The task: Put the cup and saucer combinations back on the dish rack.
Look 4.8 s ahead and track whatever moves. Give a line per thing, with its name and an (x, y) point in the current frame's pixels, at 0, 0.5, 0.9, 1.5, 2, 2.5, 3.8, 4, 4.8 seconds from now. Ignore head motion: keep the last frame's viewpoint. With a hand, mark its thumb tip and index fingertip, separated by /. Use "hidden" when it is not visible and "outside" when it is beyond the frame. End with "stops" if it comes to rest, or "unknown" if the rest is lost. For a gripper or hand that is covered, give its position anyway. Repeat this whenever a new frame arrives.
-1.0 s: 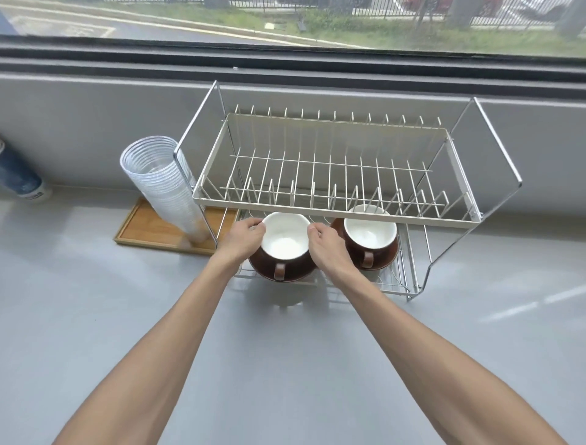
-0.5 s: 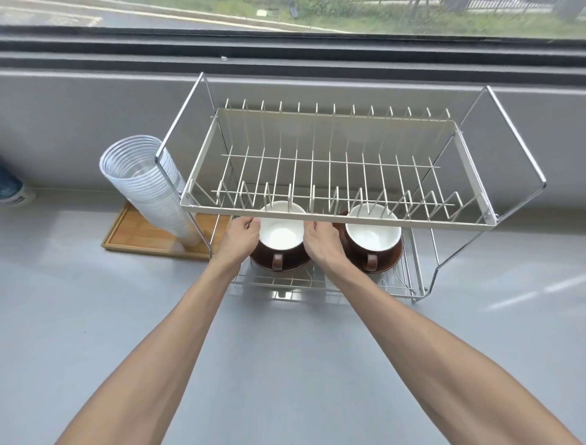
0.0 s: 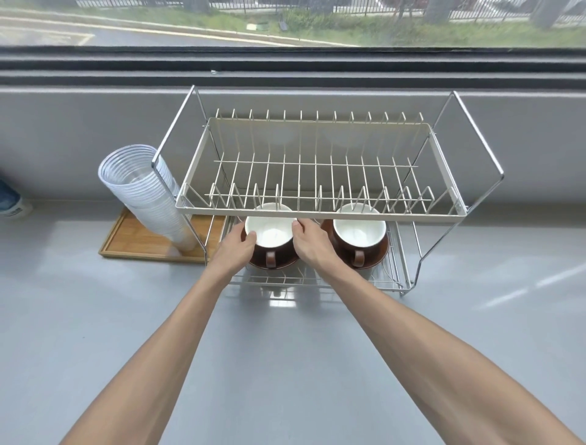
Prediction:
left hand: (252, 230)/(252, 223) (266, 270)/(259, 256) (312, 262)/(304, 240) (343, 227)/(322, 220) (343, 234)/(330, 230) (338, 252)/(330, 248) (250, 229)/(242, 222) (251, 231)/(243, 223) (262, 269)/(255, 258)
right hand: (298, 221)/(293, 232) (304, 256)/(299, 253) (337, 270)/(343, 241) (380, 231)/(393, 222) (384, 234)/(381, 226) (375, 236)/(385, 224) (296, 230)/(302, 221) (295, 231)/(300, 222) (299, 258)/(302, 260)

